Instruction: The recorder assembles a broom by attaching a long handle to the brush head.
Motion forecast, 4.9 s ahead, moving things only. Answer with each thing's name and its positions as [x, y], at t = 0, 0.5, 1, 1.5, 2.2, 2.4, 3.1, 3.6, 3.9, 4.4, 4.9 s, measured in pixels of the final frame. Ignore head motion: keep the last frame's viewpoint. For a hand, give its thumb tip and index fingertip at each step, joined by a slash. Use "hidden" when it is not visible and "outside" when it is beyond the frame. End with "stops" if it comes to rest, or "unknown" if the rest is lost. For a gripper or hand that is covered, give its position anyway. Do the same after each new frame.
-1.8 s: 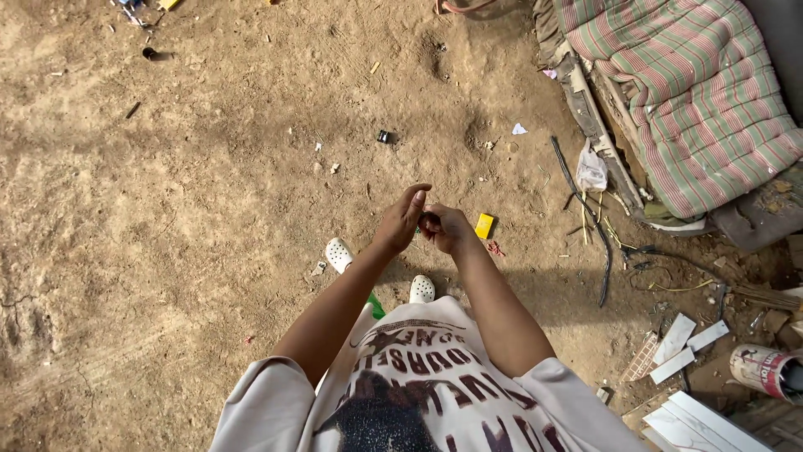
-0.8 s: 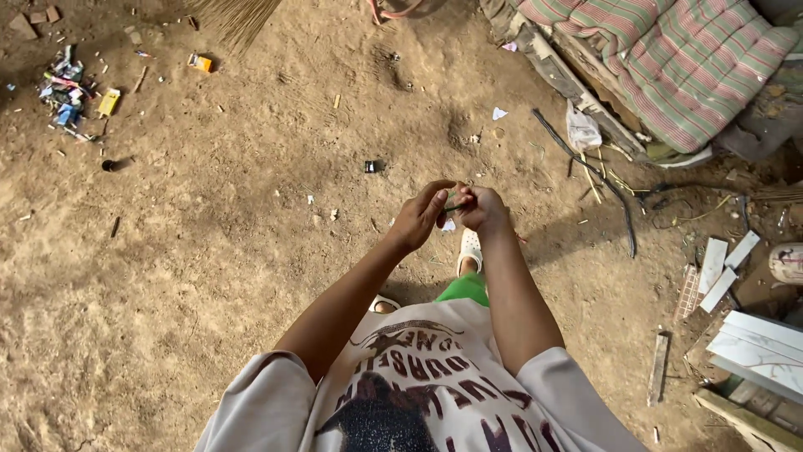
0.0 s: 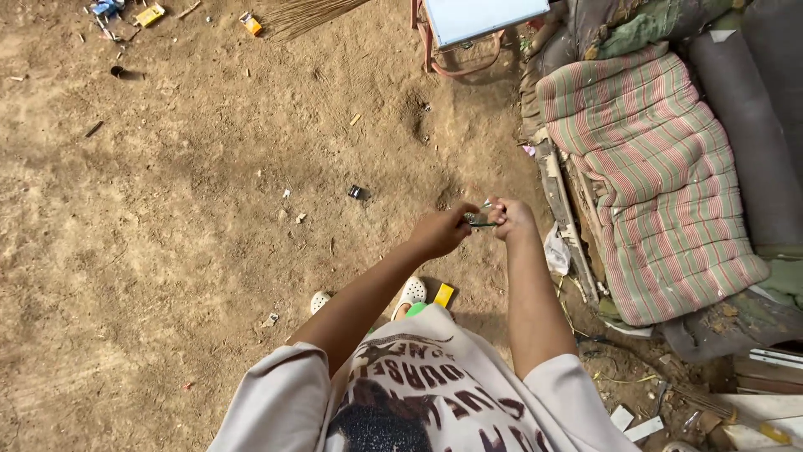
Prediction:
green rope with frayed ends: [481, 222] [511, 185] [523, 171] [528, 160] [515, 135] [511, 130] [465, 155] [337, 192] [292, 190] [156, 128] [58, 118]
left hand: [470, 226]/[476, 207] [514, 205]/[516, 197] [524, 190]/[532, 181] [526, 179]/[533, 174] [508, 143]/[509, 143] [507, 135]/[505, 126] [447, 135]/[443, 126] [295, 166]/[310, 162] [269, 177]/[277, 180] [141, 139]/[138, 133] outside
right hand: [499, 196]/[491, 197] [530, 161]/[522, 162] [545, 145]/[535, 143] [553, 149]/[546, 146] [524, 117]/[513, 118] [522, 106]/[511, 108] [450, 123]/[450, 128] [315, 169]/[307, 175] [265, 178]/[260, 187] [138, 114]/[142, 124] [102, 120]/[103, 125]

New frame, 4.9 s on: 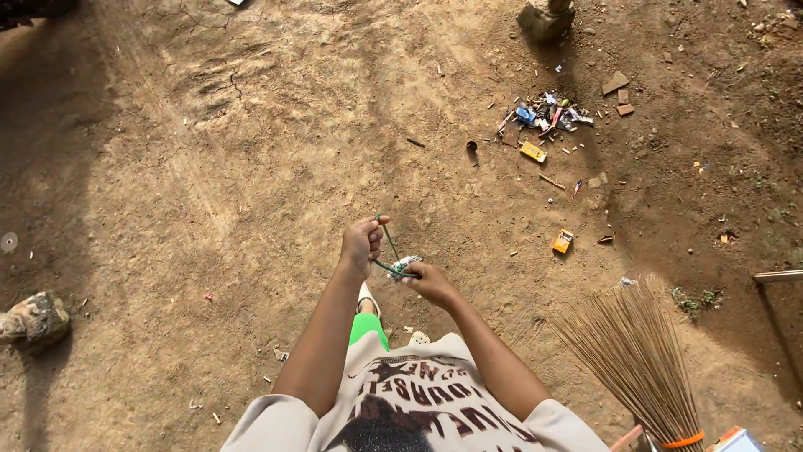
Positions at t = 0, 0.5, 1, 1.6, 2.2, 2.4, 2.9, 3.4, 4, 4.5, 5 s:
green rope with frayed ends: [390, 257] [416, 138] [444, 33] outside outside outside outside outside outside outside outside
left hand: [374, 221]/[386, 219] [421, 111]/[428, 119] outside/[453, 1] outside outside outside outside outside outside outside outside
right hand: [402, 282]/[399, 280] [427, 126]/[411, 127] [445, 33]/[441, 27] outside outside outside outside outside outside outside outside

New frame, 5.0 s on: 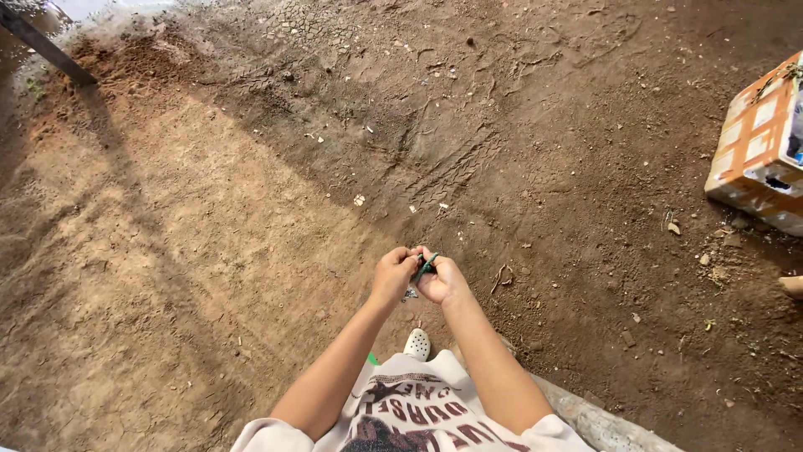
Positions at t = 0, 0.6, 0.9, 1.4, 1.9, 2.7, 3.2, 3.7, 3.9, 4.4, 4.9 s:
green rope with frayed ends: [424, 266] [501, 165] [545, 120] [598, 44] outside outside outside outside outside outside outside
left hand: [415, 257]/[417, 261] [499, 152]/[499, 155] [542, 106]/[544, 112] [595, 30]/[600, 34] outside outside outside outside outside outside outside
right hand: [426, 248]/[420, 247] [515, 151]/[508, 149] [554, 110]/[547, 107] [606, 30]/[594, 31] outside outside outside outside outside outside outside

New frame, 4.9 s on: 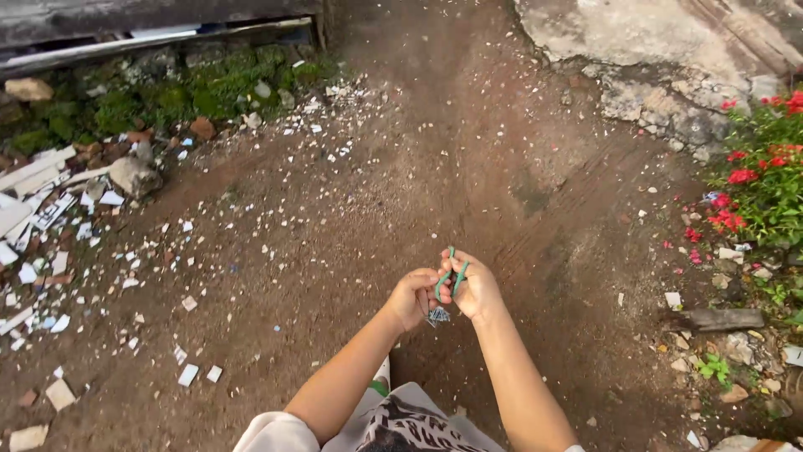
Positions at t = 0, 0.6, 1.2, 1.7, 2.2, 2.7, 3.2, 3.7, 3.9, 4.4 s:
green rope with frayed ends: [450, 280] [493, 97] [478, 10] outside outside outside outside outside outside outside
left hand: [434, 269]/[440, 273] [486, 79]/[483, 97] outside outside outside outside outside outside outside outside
right hand: [452, 256]/[445, 254] [495, 78]/[489, 77] outside outside outside outside outside outside outside outside

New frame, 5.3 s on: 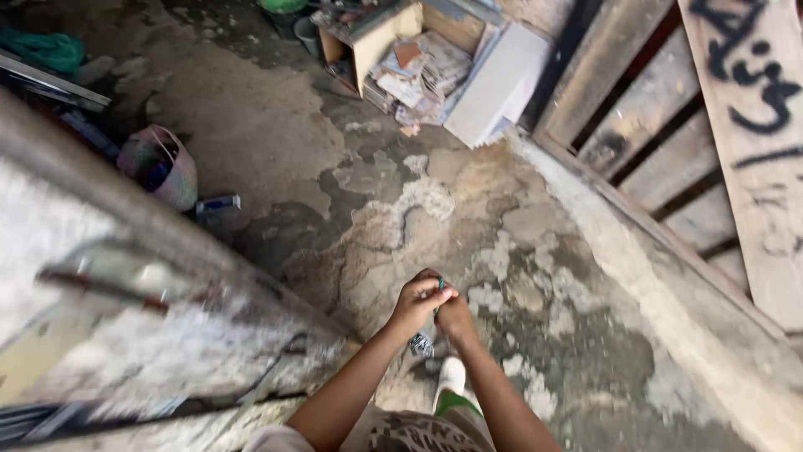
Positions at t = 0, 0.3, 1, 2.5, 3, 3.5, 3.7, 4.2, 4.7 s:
green rope with frayed ends: [435, 305] [414, 230] [377, 91] outside outside outside outside outside [305, 7]
left hand: [448, 293]/[452, 294] [421, 207]/[426, 207] [383, 65]/[385, 67] outside outside outside/[306, 0] outside outside outside
right hand: [438, 292]/[431, 298] [411, 221]/[405, 224] [379, 97]/[374, 97] outside outside outside outside outside outside/[350, 6]

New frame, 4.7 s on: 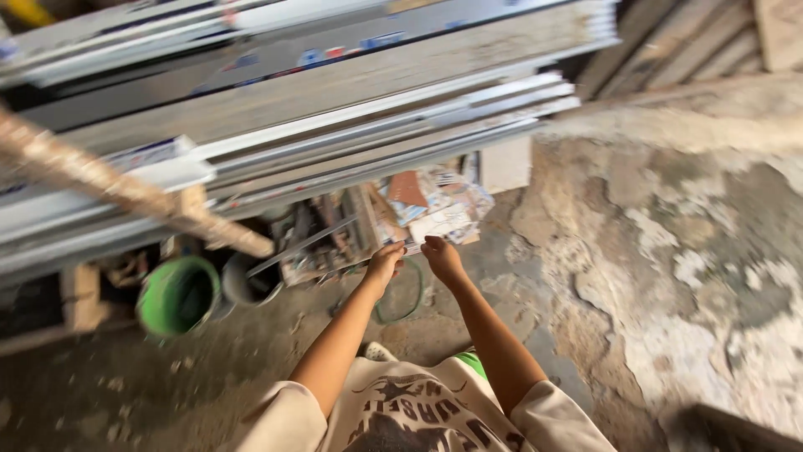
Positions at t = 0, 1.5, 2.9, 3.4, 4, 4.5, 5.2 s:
left hand: [402, 249]/[406, 242] outside outside outside outside outside outside
right hand: [422, 245]/[426, 237] outside outside outside outside outside outside

